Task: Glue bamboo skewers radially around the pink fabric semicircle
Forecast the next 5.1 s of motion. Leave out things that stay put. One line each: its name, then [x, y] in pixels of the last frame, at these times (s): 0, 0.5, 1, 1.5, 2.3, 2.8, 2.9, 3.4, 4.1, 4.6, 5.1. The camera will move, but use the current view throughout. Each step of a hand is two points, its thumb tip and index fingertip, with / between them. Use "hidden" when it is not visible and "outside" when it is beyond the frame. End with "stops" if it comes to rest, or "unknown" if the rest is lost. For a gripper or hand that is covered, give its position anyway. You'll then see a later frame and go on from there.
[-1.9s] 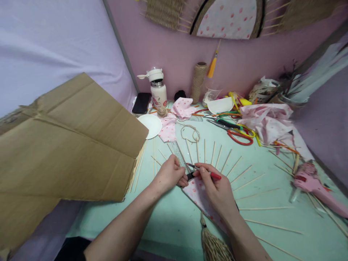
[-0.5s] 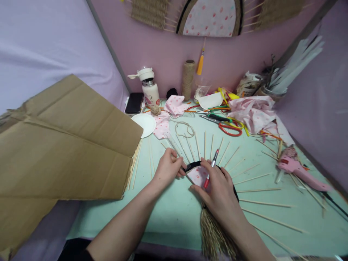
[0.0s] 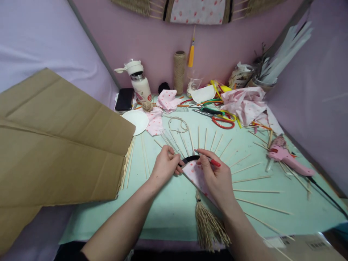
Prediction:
pink fabric semicircle fan with skewers and tassel: [204, 181] [204, 182] [206, 181] [207, 179] [206, 179] [206, 179] [206, 180] [207, 180] [210, 179] stops
red pen: [209, 159] [205, 159] [203, 159] [198, 157] [196, 157] [197, 158] [197, 158] [198, 157] [202, 165] [213, 159] [210, 157]
left hand: [180, 155]/[173, 152] [179, 157]/[173, 153] [179, 158]/[173, 153] [181, 157]/[174, 153] [178, 158]/[173, 154] [178, 158]/[174, 154] [178, 157]/[173, 154] [179, 158]/[174, 154] [175, 149]/[167, 149] [181, 153]/[173, 152] [180, 157]/[174, 154]
right hand: [202, 155]/[196, 151] [199, 156]/[194, 152] [197, 157]/[190, 153] [193, 154]/[189, 152] [192, 155]/[188, 153] [192, 155]/[188, 153] [192, 155]/[188, 154] [193, 155]/[189, 153] [192, 175]/[190, 165] [204, 157]/[201, 146] [204, 153]/[199, 151]

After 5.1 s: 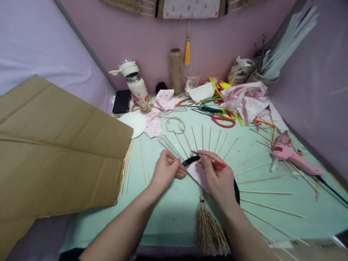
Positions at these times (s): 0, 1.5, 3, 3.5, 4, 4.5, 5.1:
red pen: [210, 159] [199, 160] [197, 159] [197, 160] [199, 158] [201, 160] [202, 162]
left hand: [179, 159]/[173, 157] [178, 161]/[173, 156] [178, 160]/[173, 156] [179, 161]/[174, 156] [180, 159]/[173, 156] [171, 152]/[164, 152] [179, 157]/[171, 156]
right hand: [203, 156]/[198, 153] [194, 158]/[190, 156] [193, 158]/[189, 156] [193, 157]/[190, 156] [196, 157]/[191, 155] [194, 163]/[189, 154] [192, 170]/[192, 157]

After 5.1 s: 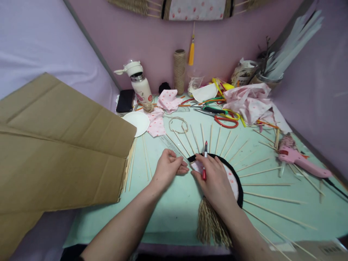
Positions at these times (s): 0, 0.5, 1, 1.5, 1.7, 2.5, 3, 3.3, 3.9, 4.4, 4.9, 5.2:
red pen: [205, 161] [204, 161] [204, 161] [208, 159] [202, 160] [200, 156] [199, 157] [199, 158] [200, 157] [199, 157] [198, 157] [203, 156]
left hand: [182, 156]/[175, 155] [181, 158]/[175, 155] [181, 157]/[175, 154] [182, 159]/[175, 155] [182, 159]/[176, 154] [182, 159]/[177, 154] [185, 159]/[180, 156] [186, 159]/[183, 156] [182, 161]/[179, 155] [181, 161]/[178, 154] [181, 160]/[176, 154] [182, 158]/[175, 154]
right hand: [195, 169]/[195, 157] [196, 169]/[194, 157] [196, 168]/[194, 156] [200, 163]/[195, 154] [196, 159]/[192, 152] [195, 152]/[191, 152] [195, 153]/[191, 155] [194, 153]/[191, 155] [194, 153]/[191, 154] [194, 154]/[191, 155] [194, 154]/[190, 155] [199, 153]/[195, 151]

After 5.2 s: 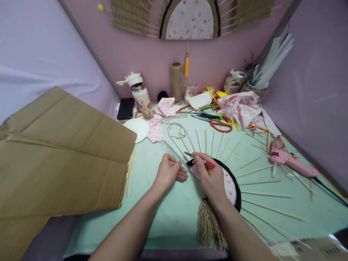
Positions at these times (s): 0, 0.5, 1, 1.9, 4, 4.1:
pink fabric semicircle fan with skewers and tassel: [216, 184] [217, 184] [222, 184] [223, 183] [168, 173] [166, 172]
red pen: [201, 159] [212, 162] [210, 168] [251, 173] [203, 129] [203, 129]
clear plastic ruler: [172, 152] [162, 147] hidden hidden hidden hidden
left hand: [181, 162]/[174, 159] [165, 149]/[159, 149] [175, 135]/[171, 132] [189, 168]/[182, 162] [148, 150]/[151, 152] [146, 150]/[149, 152]
right hand: [197, 156]/[193, 155] [202, 160]/[196, 157] [198, 165]/[190, 165] [230, 167]/[223, 164] unknown

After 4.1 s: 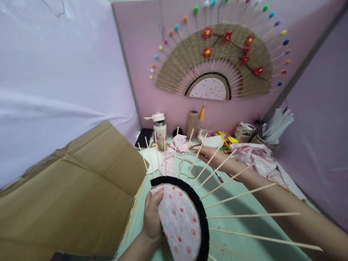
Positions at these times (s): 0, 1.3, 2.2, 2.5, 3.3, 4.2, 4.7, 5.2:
pink fabric semicircle fan with skewers and tassel: [179, 220] [163, 208] [167, 217] [163, 212] [163, 209] [168, 201] [181, 214] [181, 214]
small ball of jute twine: [163, 146] [262, 114] [309, 123] [213, 124] hidden hidden [224, 136] [203, 145]
left hand: [163, 188]/[163, 190] [155, 176]/[161, 178] [168, 180]/[169, 188] [166, 177]/[165, 184] [166, 179]/[170, 180] [164, 178]/[171, 180] [177, 185]/[167, 171] [211, 144]/[200, 140]
right hand: [200, 155]/[193, 153] [266, 116]/[260, 109] [305, 125]/[306, 120] [216, 120]/[219, 118] [191, 156]/[187, 158] [204, 157]/[204, 151] [220, 142]/[227, 129] [206, 156]/[206, 141]

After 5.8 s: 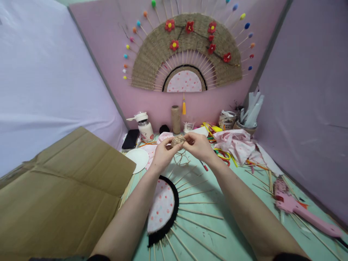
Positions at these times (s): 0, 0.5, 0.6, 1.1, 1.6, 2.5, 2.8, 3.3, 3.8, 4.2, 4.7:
small ball of jute twine: [178, 141] [176, 145] [174, 145] [169, 147] [177, 146] [185, 141] [209, 120] [229, 109] [175, 125] [155, 136] [155, 136]
left hand: [183, 144]/[180, 139] [175, 145]/[177, 137] [172, 140]/[176, 138] [168, 141]/[173, 141] [185, 151]/[179, 139] [183, 148]/[176, 148] [191, 141]/[185, 141] [194, 156]/[193, 145] [213, 192]/[219, 178] [172, 159]/[175, 152] [176, 165]/[173, 164]
right hand: [184, 144]/[182, 143] [195, 138]/[195, 139] [198, 135]/[199, 136] [222, 123]/[221, 124] [184, 145]/[178, 140] [189, 136]/[194, 138] [214, 116]/[216, 122] [232, 111]/[234, 115] [178, 122]/[181, 123] [169, 129]/[169, 127] [196, 170]/[200, 170]

